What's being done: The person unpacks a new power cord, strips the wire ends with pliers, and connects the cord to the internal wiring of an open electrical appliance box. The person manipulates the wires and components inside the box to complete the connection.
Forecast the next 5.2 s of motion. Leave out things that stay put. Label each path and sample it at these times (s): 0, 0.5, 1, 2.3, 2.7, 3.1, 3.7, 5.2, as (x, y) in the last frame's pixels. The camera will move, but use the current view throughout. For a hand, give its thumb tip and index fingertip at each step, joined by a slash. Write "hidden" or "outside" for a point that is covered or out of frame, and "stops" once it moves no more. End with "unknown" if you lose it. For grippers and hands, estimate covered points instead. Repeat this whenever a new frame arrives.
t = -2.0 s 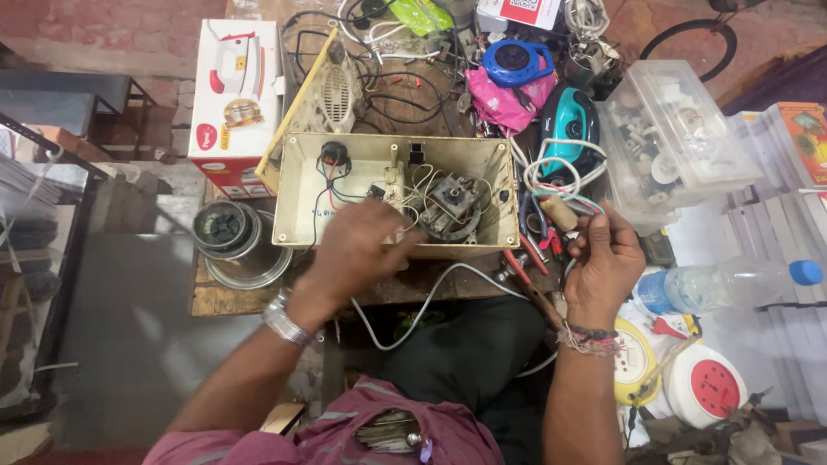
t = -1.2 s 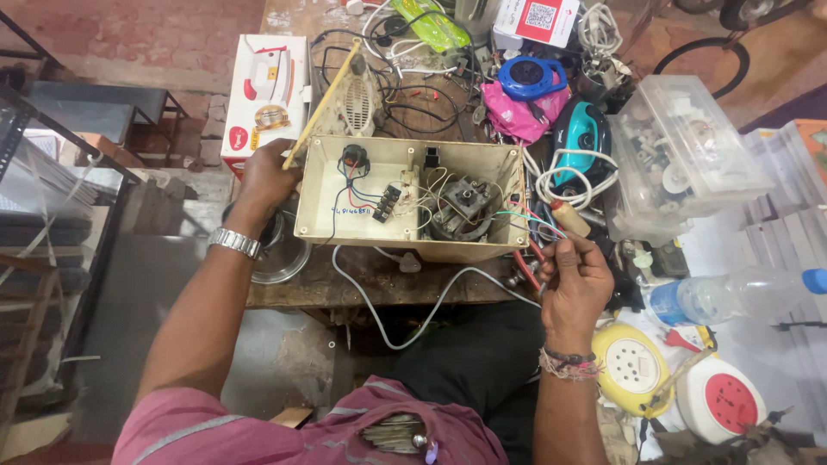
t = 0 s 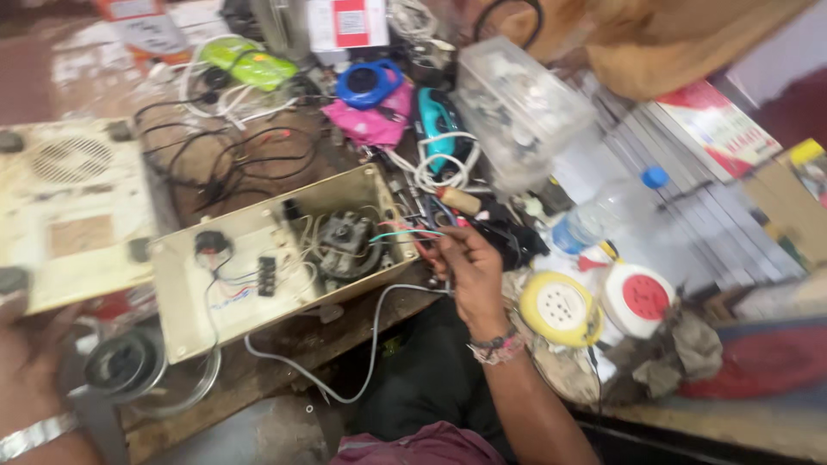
grey power cord: (388, 289) (389, 288) (421, 290) (418, 289) (413, 288) (388, 292) stops
left hand: (35, 305)/(32, 282) (67, 276)/(14, 264) (418, 267)/(405, 260) (412, 272)/(398, 265) (408, 267)/(398, 260) (380, 222)/(383, 214) (382, 221)/(383, 222) (326, 249)/(324, 240)
right hand: (445, 240)/(441, 233) (440, 223)/(434, 209) (443, 204)/(440, 194) (411, 215)/(405, 212) (413, 217)/(408, 211) (412, 211)/(420, 191) (454, 215)/(441, 212) (407, 220)/(404, 210)

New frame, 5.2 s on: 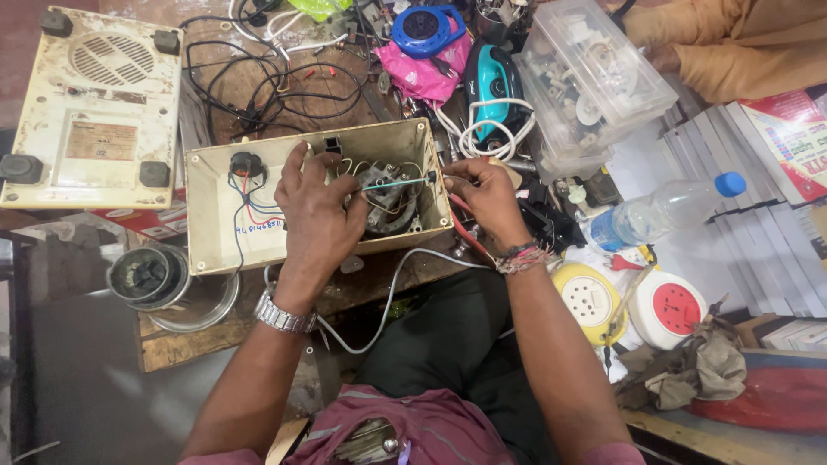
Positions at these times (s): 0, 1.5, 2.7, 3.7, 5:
grey power cord: (413, 251) (413, 251) (414, 253) (442, 253) (444, 255)
left hand: (359, 197)/(358, 188) (356, 193)/(351, 183) (402, 246)/(389, 235) (415, 239)/(416, 230) (425, 237)/(426, 232)
right hand: (445, 182)/(443, 172) (460, 172)/(456, 181) (453, 178)/(450, 169) stops

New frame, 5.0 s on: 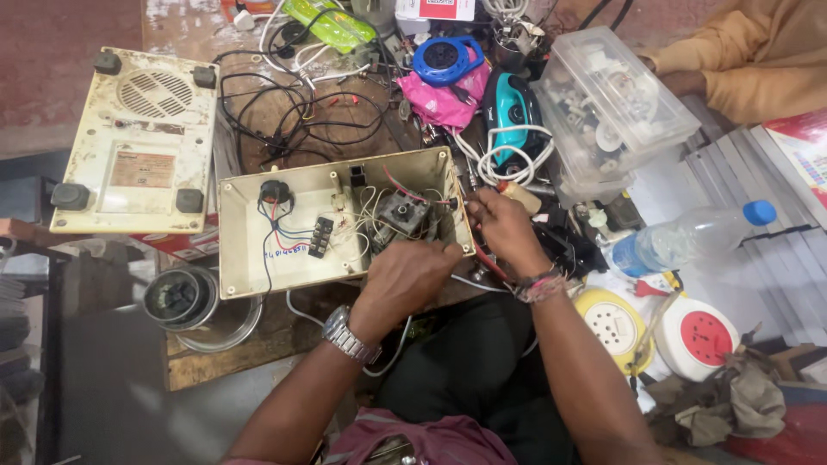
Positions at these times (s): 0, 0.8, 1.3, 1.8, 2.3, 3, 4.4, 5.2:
grey power cord: (460, 279) (437, 281) stops
left hand: (442, 264)/(444, 258) (452, 232)/(444, 224) (439, 207)/(444, 202) (443, 207)/(447, 200) (445, 205)/(451, 198) (452, 214)/(447, 203) (427, 219)/(429, 208) (457, 256)/(447, 166)
right hand: (471, 206)/(470, 207) (479, 208)/(474, 195) (475, 201)/(470, 205) (472, 206)/(472, 217) (471, 210)/(469, 200) (469, 206)/(471, 218) (455, 228)/(448, 189) (479, 211)/(477, 201)

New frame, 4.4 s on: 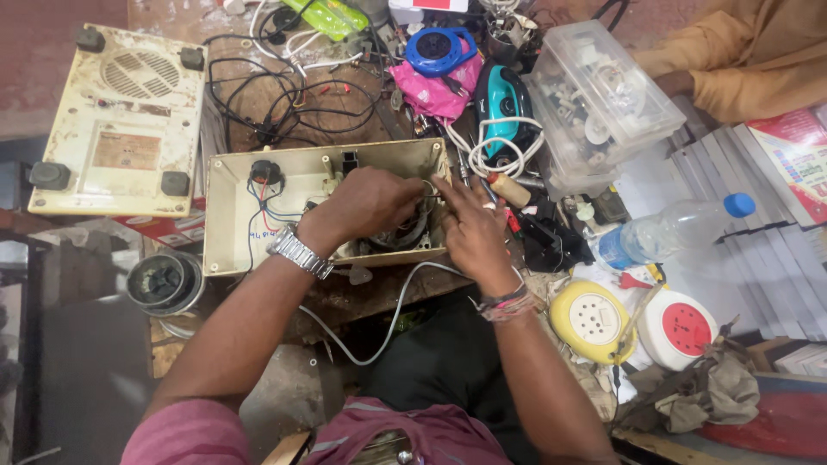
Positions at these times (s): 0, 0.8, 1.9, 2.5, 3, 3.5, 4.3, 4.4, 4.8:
left hand: (414, 205)/(417, 194) (443, 242)/(435, 155) (444, 242)/(442, 150) (444, 245)/(443, 154) (445, 245)/(443, 151) (444, 245)/(443, 153) (431, 213)/(431, 197) stops
right hand: (442, 215)/(435, 176) (465, 199)/(463, 189) (460, 205)/(459, 190) (462, 198)/(458, 192) (468, 202)/(462, 192) (458, 201)/(454, 193) (474, 201)/(471, 194) (475, 205)/(473, 197) (460, 208)/(458, 195)

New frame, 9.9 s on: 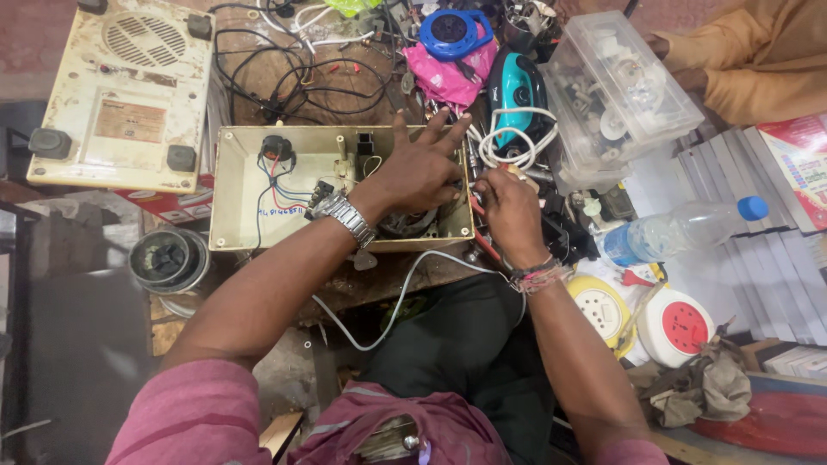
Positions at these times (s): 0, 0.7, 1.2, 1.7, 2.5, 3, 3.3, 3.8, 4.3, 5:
left hand: (447, 197)/(450, 185) (450, 203)/(452, 185) (449, 199)/(451, 187) (446, 200)/(452, 185) (448, 176)/(444, 178) (443, 174)/(440, 172) (451, 194)/(456, 123) (461, 221)/(471, 136) stops

